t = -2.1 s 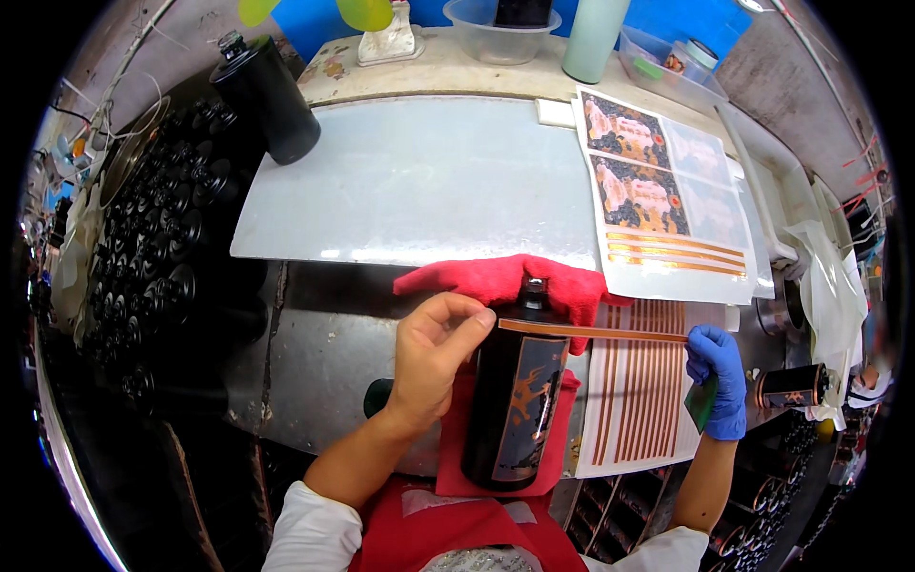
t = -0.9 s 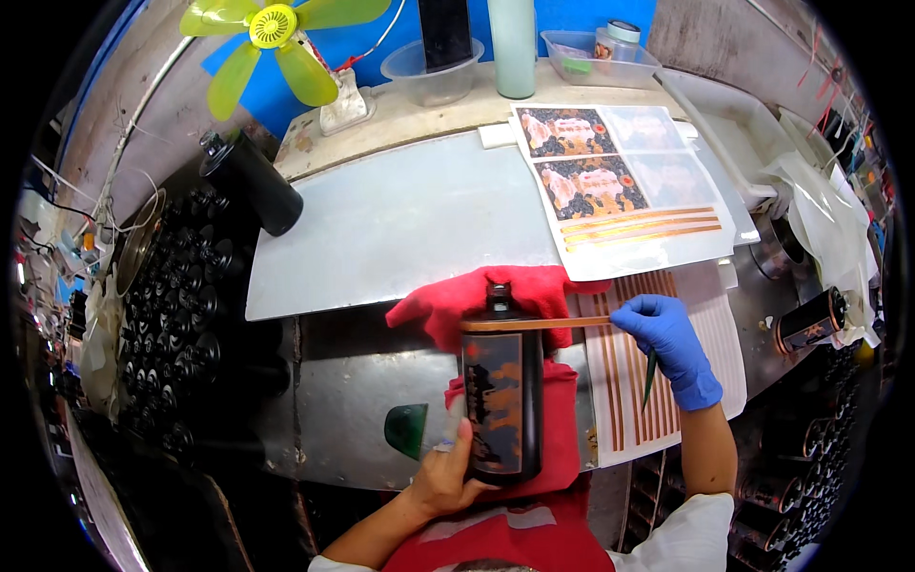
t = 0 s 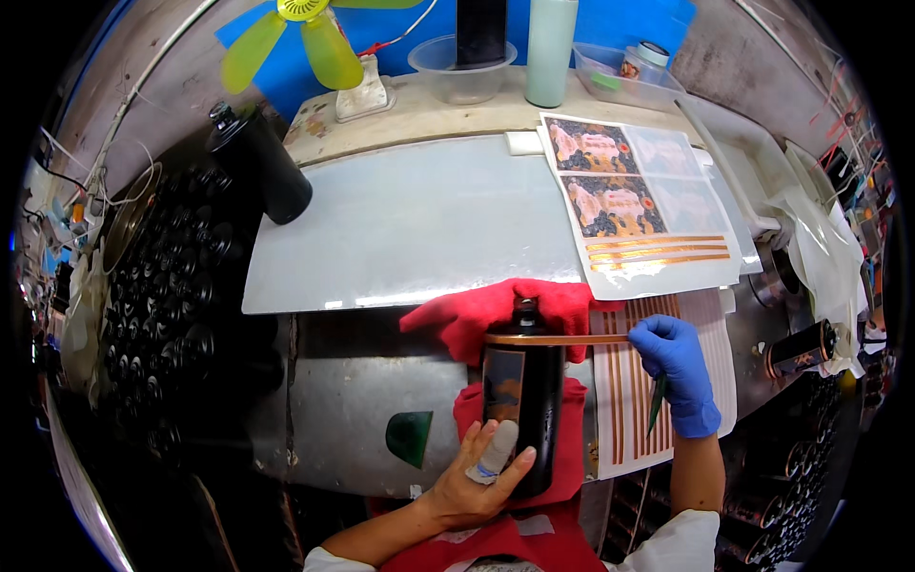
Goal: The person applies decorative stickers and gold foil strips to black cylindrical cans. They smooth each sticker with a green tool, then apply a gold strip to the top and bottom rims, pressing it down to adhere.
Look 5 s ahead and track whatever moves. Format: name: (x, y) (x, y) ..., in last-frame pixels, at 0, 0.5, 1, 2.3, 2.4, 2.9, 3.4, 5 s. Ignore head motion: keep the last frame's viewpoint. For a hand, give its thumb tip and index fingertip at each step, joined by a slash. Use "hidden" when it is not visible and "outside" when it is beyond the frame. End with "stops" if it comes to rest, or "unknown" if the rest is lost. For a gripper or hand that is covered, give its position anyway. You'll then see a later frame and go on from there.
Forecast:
gold foil strip: (550, 340) (533, 339) (538, 342) (523, 343) (523, 342) (528, 343) (542, 340) (493, 332)
green scraper card: (656, 402) (620, 400) (637, 410) (600, 411) (599, 411) (626, 396) (614, 398) (532, 334)
left hand: (514, 481)/(531, 452) (535, 506)/(503, 431) (530, 478)/(565, 441) (550, 504)/(552, 448) (544, 494)/(555, 447) (479, 387)/(450, 324) (519, 330)/(479, 267) (543, 491)/(550, 452)
right hand: (632, 333)/(633, 341) (586, 334)/(589, 340) (605, 338)/(609, 345) (562, 340)/(561, 343) (560, 341)/(560, 343) (619, 318)/(601, 333) (638, 342)/(604, 371) (551, 343)/(567, 300)

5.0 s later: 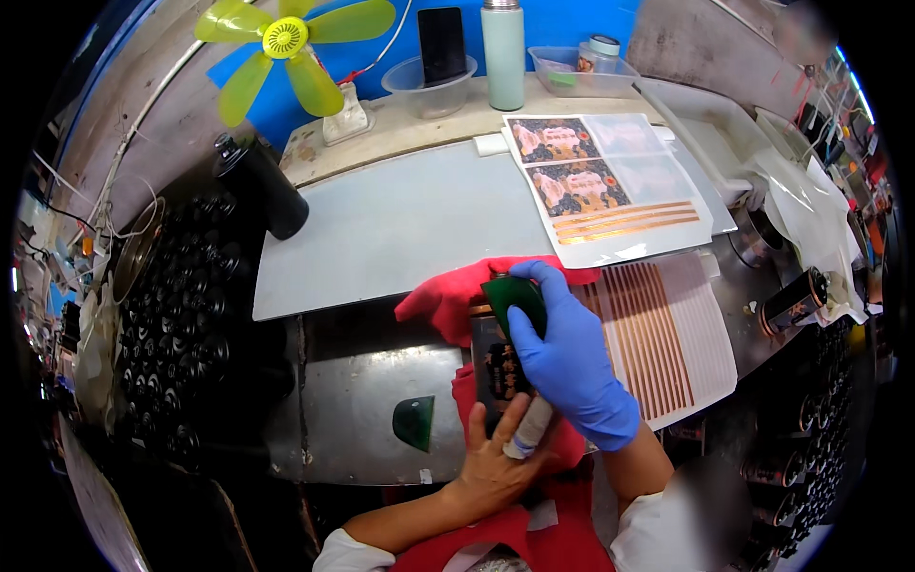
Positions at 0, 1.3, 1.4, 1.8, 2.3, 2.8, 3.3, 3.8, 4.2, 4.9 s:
black cylindrical bottle: (500, 372) (507, 363) (510, 366) (510, 363) (506, 374) (513, 373) stops
gold foil strip: (482, 309) (499, 308) (505, 307) (503, 307) (501, 302) (506, 297) stops
gold foil strip: (678, 332) (678, 332) (678, 332) (678, 332) (678, 332) (678, 332) (697, 363) (630, 503) (573, 455) (588, 432)
green scraper card: (513, 302) (552, 317) (564, 321) (554, 319) (567, 357) (678, 439) (715, 446) (703, 449) (692, 451) (689, 426)
left hand: (547, 460)/(547, 417) (545, 457)/(545, 408) (530, 464)/(513, 404) (541, 461)/(521, 396) (516, 456)/(480, 393) (511, 447)/(475, 393) (527, 451)/(476, 389) (606, 505)/(614, 473) (486, 478)/(483, 478) (510, 457)/(499, 459)
right hand: (531, 308)/(541, 268) (553, 311)/(566, 278) (563, 315)/(574, 287) (559, 311)/(571, 281) (584, 348)/(589, 323) (698, 400)/(688, 409) (727, 393)/(725, 399) (646, 491)/(654, 483) (673, 412)/(675, 413) (673, 386)/(675, 392)

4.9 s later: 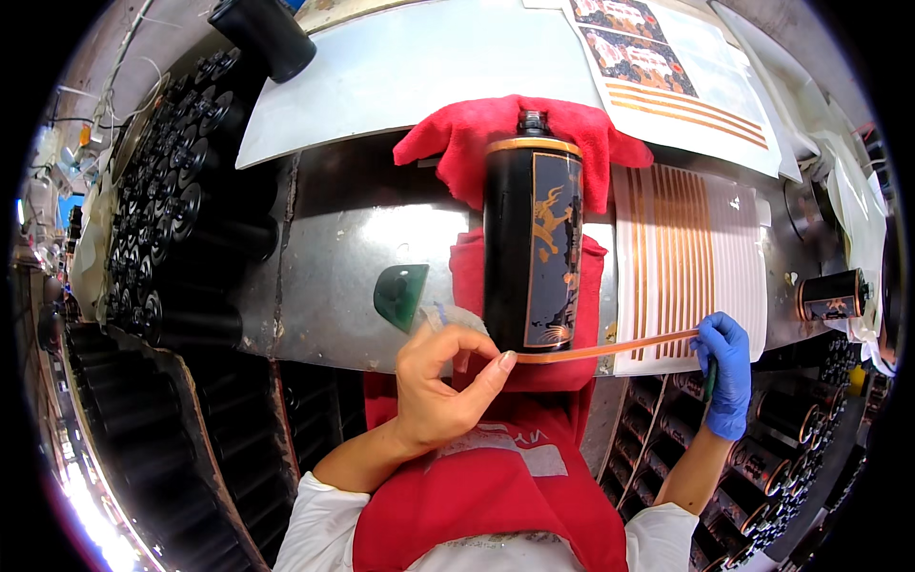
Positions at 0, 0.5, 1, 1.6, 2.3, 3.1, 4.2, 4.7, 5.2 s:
gold foil strip: (603, 349) (607, 350) (591, 346) (547, 361) (585, 376) (568, 363) (540, 366) (537, 364) (533, 363)
green scraper card: (709, 379) (707, 377) (692, 373) (644, 391) (689, 440) (660, 402) (625, 432) (615, 411) (607, 404)
left hand: (501, 359)/(487, 359) (517, 356)/(481, 313) (527, 370)/(507, 300) (520, 363)/(463, 249) (506, 351)/(479, 244) (539, 359)/(483, 247) (503, 341)/(477, 253) (510, 347)/(482, 252) (561, 398)/(540, 283)
right hand: (703, 325)/(703, 332) (698, 325)/(697, 333) (683, 322)/(682, 327) (626, 338)/(630, 338) (682, 387)/(690, 382) (648, 347)/(650, 350) (601, 370)/(606, 366) (595, 351)/(595, 350) (583, 344)/(583, 343)

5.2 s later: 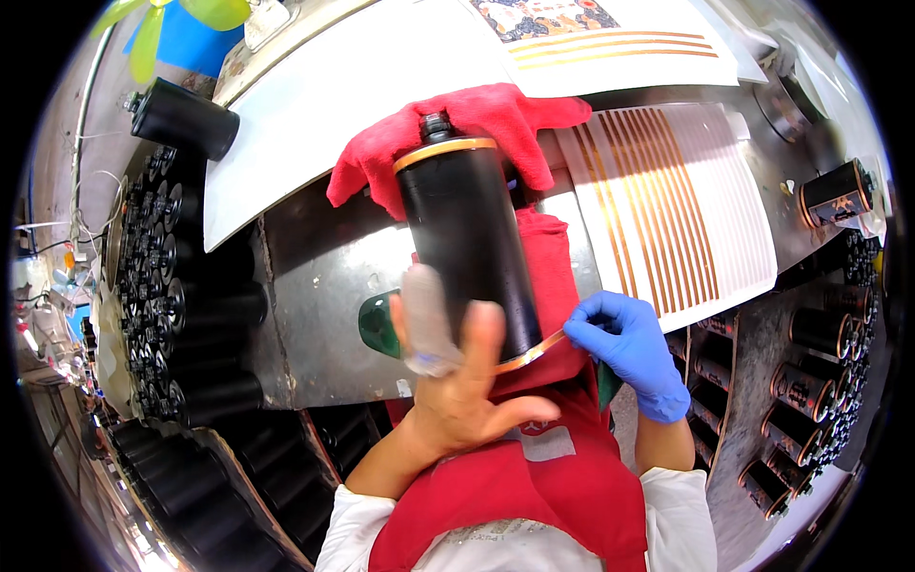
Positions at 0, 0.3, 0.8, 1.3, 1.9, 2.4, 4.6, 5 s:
gold foil strip: (526, 356) (495, 367) (497, 365) (492, 371) (496, 370) (491, 369) stops
green scraper card: (608, 383) (579, 398) (571, 416) (584, 420) (581, 407) (581, 401) stops
left hand: (546, 395)/(483, 291) (514, 379)/(448, 288) (527, 380)/(471, 276) (514, 392)/(484, 290) (527, 366)/(484, 271) (495, 381)/(412, 274) (499, 349)/(419, 249) (523, 363)/(423, 259)
right hand: (567, 328)/(568, 326) (535, 341)/(540, 340) (531, 357)/(536, 353) (537, 365)/(542, 360) (537, 351)/(542, 348) (537, 341)/(543, 340) stops

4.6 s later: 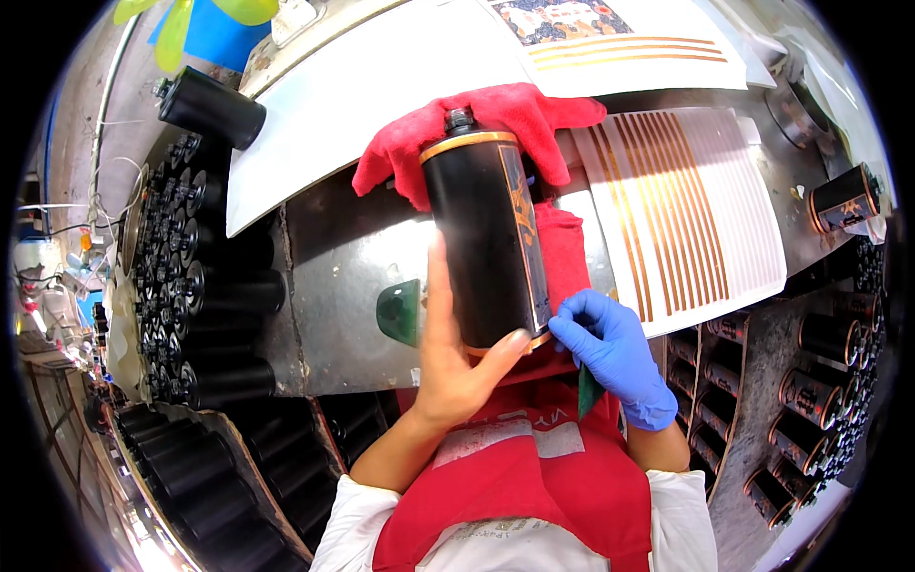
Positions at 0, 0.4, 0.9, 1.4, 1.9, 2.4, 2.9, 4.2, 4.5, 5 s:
green scraper card: (588, 389) (588, 391) (588, 389) (587, 389) (591, 389) (555, 386) (572, 361) (557, 355) (557, 353) (569, 336)
left hand: (515, 333)/(441, 234) (537, 348)/(445, 244) (522, 339)/(445, 233) (519, 344)/(440, 237) (528, 341)/(440, 238) (527, 361)/(445, 247) (519, 340)/(496, 253) (502, 343)/(455, 265) (503, 350)/(448, 268) (500, 357)/(423, 268)
right hand: (552, 323)/(557, 326) (552, 324)/(556, 326) (553, 321)/(556, 326) (552, 322)/(556, 329) (555, 319)/(558, 327) (571, 364)/(585, 326) (560, 352)/(573, 319) (558, 332)/(566, 304) (552, 340)/(562, 306) (566, 320)/(578, 291)

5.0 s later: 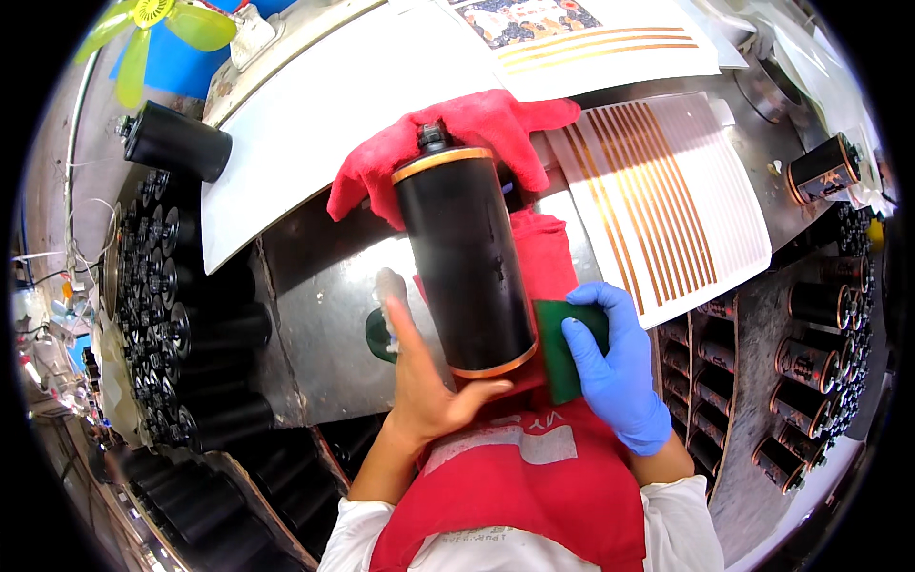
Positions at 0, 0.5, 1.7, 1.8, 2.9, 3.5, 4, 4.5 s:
black cylindrical bottle: (465, 257) (465, 256) (517, 331) (533, 341) hidden hidden hidden hidden
black cylindrical bottle: (177, 142) (177, 142) (177, 142) (177, 142) (177, 142) (221, 200) (476, 287) (466, 256)
gold foil strip: (442, 157) (442, 157) (515, 271) (545, 300) hidden hidden hidden hidden
gold foil strip: (495, 369) (494, 368) (517, 437) (512, 449) hidden hidden hidden hidden
green scraper card: (566, 343) (566, 344) (608, 250) (641, 294) hidden (649, 80) outside outside
left hand: (498, 372)/(411, 293) (479, 357)/(414, 288) (320, 377)/(312, 333) (313, 376)/(306, 331) (214, 120)/(151, 169) (192, 233)/(233, 172) (468, 296)/(457, 221) (497, 298)/(425, 225)
right hand: (561, 328)/(570, 298) (560, 329)/(566, 299) (519, 207)/(537, 181) (568, 232)/(580, 207) (846, 286)/(844, 295) (599, 27)/(608, 17) outside outside

